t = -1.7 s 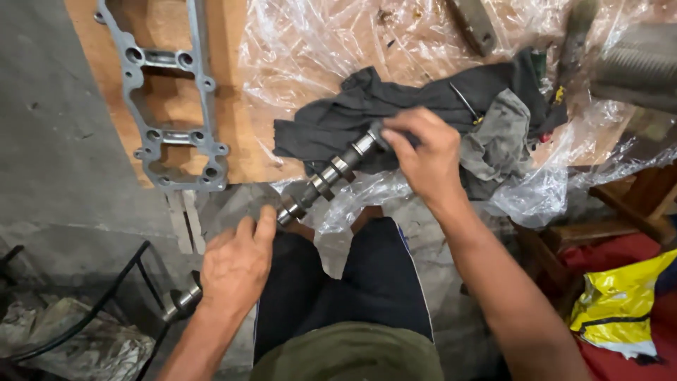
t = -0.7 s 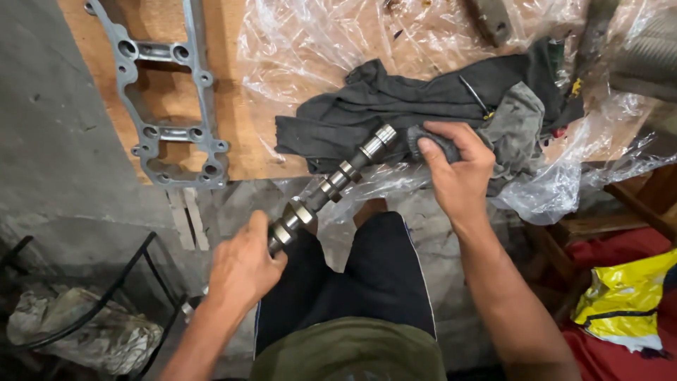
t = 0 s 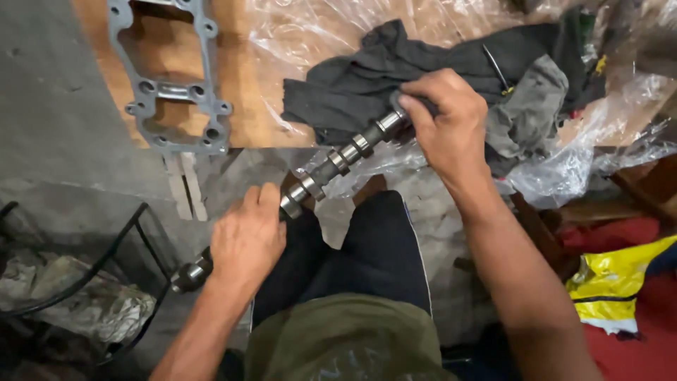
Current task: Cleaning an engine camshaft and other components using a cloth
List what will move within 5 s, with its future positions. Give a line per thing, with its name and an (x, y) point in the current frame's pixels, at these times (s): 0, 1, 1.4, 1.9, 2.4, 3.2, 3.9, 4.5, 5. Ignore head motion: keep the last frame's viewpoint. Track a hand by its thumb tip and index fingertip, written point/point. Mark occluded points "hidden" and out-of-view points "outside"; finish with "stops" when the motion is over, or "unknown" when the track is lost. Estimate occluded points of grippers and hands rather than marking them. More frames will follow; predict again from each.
steel camshaft: (299, 193) (309, 202) (307, 202) (310, 204) (309, 201) (326, 194) stops
small grey abrasive pad: (410, 104) (372, 148) (388, 167) (335, 165) (334, 165) (405, 193) (323, 160) (317, 155) (371, 182)
left hand: (283, 227)/(272, 209) (298, 237)/(289, 222) (304, 238)/(296, 223) (305, 239)/(307, 227) (309, 240)/(310, 228) (310, 219)/(315, 232) stops
right hand: (404, 99)/(407, 93) (370, 148)/(370, 144) (390, 166)/(393, 163) (342, 168)/(343, 164) (341, 167)/(341, 163) (392, 182)/(401, 174) (328, 163)/(327, 158) (328, 160)/(325, 157) (376, 182)/(372, 181)

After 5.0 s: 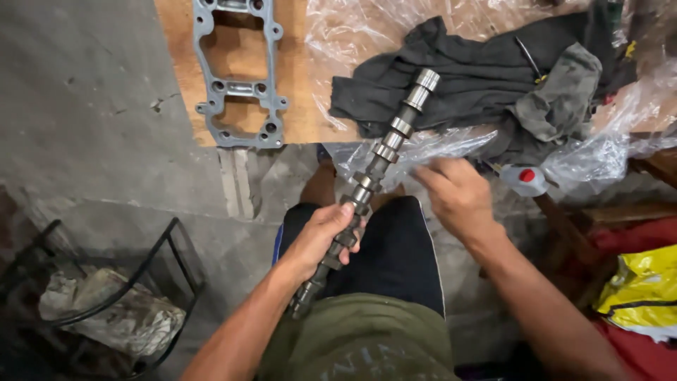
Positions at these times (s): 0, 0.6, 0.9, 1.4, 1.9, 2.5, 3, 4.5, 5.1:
steel camshaft: (364, 190) (366, 195) (364, 191) (365, 195) (360, 197) (365, 202) (367, 201) (374, 214) (364, 216)
small grey abrasive pad: (415, 174) (411, 140) (411, 136) (384, 123) (400, 97) (436, 143) (418, 131) (429, 209) (395, 199)
left hand: (352, 208)/(362, 224) (351, 209)/(360, 227) (353, 208)/(361, 224) (352, 212)/(360, 230) (346, 207)/(362, 232) (345, 205)/(371, 235) (345, 207)/(378, 239) (382, 276)/(373, 235) (349, 258)/(354, 218)
right hand: (420, 173)/(416, 173) (409, 133)/(409, 131) (408, 132)/(407, 130) (397, 123)/(391, 122) (410, 100)/(410, 98) (437, 141)/(438, 136) (416, 131)/(416, 128) (418, 199)/(420, 194) (392, 198)/(392, 194)

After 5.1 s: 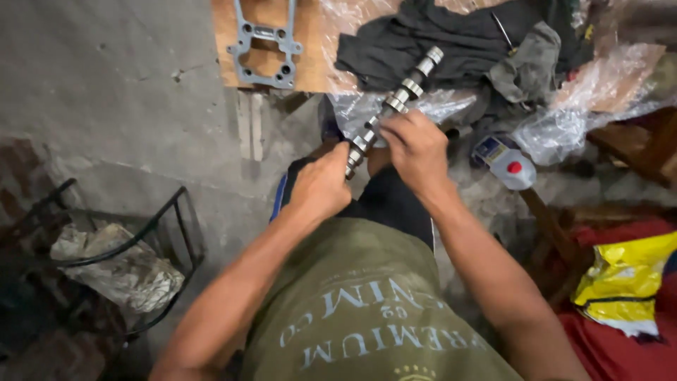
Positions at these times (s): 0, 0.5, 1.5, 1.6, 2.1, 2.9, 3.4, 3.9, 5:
steel camshaft: (357, 150) (358, 151) (365, 145) (368, 146) (367, 158) (369, 156) (361, 152) stops
small grey abrasive pad: (382, 130) (374, 125) (436, 161) (440, 159) (444, 143) (413, 141) (392, 130) (374, 146) (369, 137)
left hand: (341, 183)/(348, 153) (339, 182)/(347, 152) (361, 195)/(357, 163) (362, 199)/(355, 162) (338, 190)/(351, 149) (339, 188)/(349, 150) (330, 177)/(341, 142) (334, 168)/(340, 141) (336, 172)/(342, 144)
right hand: (379, 130)/(379, 125) (374, 123)/(373, 118) (449, 153)/(440, 148) (457, 154)/(447, 147) (433, 143)/(438, 128) (407, 137)/(405, 129) (392, 131)/(392, 122) (370, 144)/(369, 136) (372, 143)/(372, 135)

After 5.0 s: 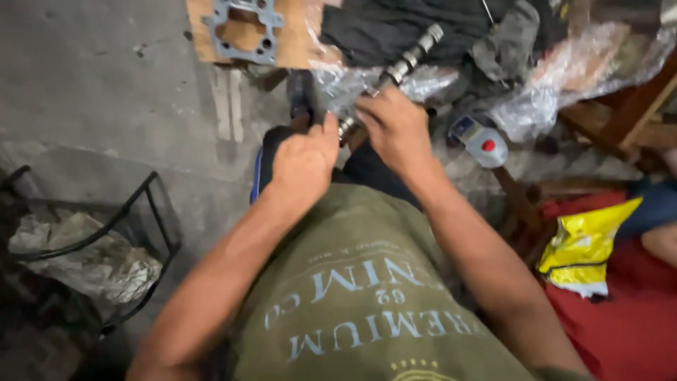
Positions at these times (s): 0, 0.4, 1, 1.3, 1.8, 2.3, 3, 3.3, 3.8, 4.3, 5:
steel camshaft: (348, 126) (349, 121) (355, 115) (358, 112) (358, 112) (360, 110) (360, 111) (361, 109) (366, 114) (369, 113) (367, 120)
small grey abrasive pad: (358, 110) (396, 147) (362, 92) (365, 93) (383, 123) (399, 114) (387, 110) (385, 103) (388, 137) (356, 127) (371, 149)
left hand: (324, 147)/(330, 119) (330, 170)/(332, 124) (354, 170)/(348, 151) (354, 172)/(346, 151) (356, 173)/(350, 150) (358, 168)/(351, 148) (360, 164)/(358, 144) (362, 165)/(356, 155) (364, 171)/(356, 157) (368, 175)/(360, 158) (342, 184)/(340, 116)
right hand: (361, 117)/(361, 108) (399, 150)/(399, 142) (359, 94)/(360, 85) (363, 95)/(364, 87) (379, 120)/(377, 112) (395, 121)/(387, 115) (370, 117)/(366, 107) (369, 112)/(363, 104) (388, 142)/(382, 137) (367, 134)/(360, 125) (375, 153)/(374, 140)

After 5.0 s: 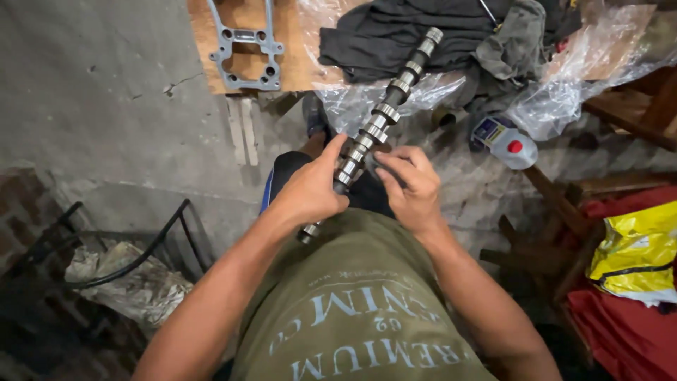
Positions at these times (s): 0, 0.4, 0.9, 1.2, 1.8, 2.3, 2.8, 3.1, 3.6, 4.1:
steel camshaft: (369, 135) (356, 138) (346, 145) (341, 154) (336, 154) (346, 148) (345, 157) (337, 161) (341, 156) (350, 127)
small grey abrasive pad: (376, 163) (352, 155) (380, 171) (337, 144) (339, 142) (394, 175) (392, 163) (353, 143) (400, 189) (441, 174)
left hand: (349, 201)/(343, 134) (331, 191)/(324, 120) (333, 187)/(324, 166) (327, 193)/(326, 167) (319, 185)/(321, 164) (331, 188)/(321, 163) (322, 192)/(319, 152) (310, 173)/(315, 146) (314, 182)/(316, 158) (314, 207)/(306, 163)
right hand: (380, 167)/(377, 155) (354, 162)/(348, 153) (380, 172)/(375, 161) (338, 147)/(334, 137) (344, 147)/(340, 138) (391, 173)/(390, 162) (387, 157)/(388, 145) (349, 148)/(347, 139) (402, 190)/(398, 181) (436, 173)/(437, 162)

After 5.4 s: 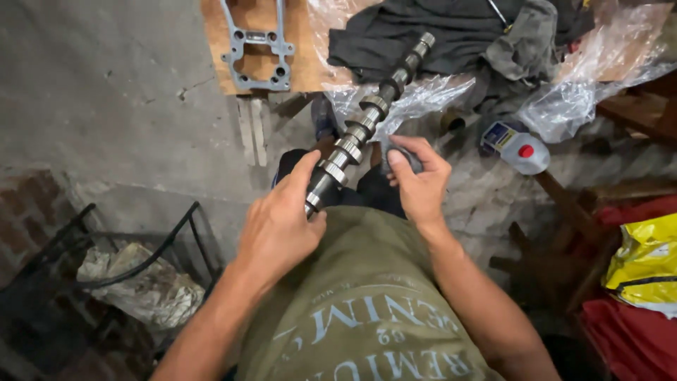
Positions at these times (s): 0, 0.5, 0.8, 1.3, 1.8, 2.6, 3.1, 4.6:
steel camshaft: (354, 135) (351, 138) (349, 137) (350, 126) (345, 133) (359, 129) (363, 131) (368, 137)
small grey abrasive pad: (400, 158) (367, 166) (353, 154) (387, 162) (341, 133) (399, 167) (388, 157) (446, 207)
left hand: (322, 215)/(316, 149) (317, 209)/(314, 156) (316, 208)/(314, 157) (318, 187)/(317, 161) (320, 189)/(318, 168) (322, 182)/(329, 173) (327, 185)/(333, 184) (329, 189)/(355, 192)
right hand: (391, 150)/(392, 140) (356, 156)/(355, 146) (346, 149)/(344, 141) (381, 160)/(382, 148) (345, 140)/(341, 129) (393, 165)/(394, 154) (376, 155)/(377, 147) (439, 202)/(441, 195)

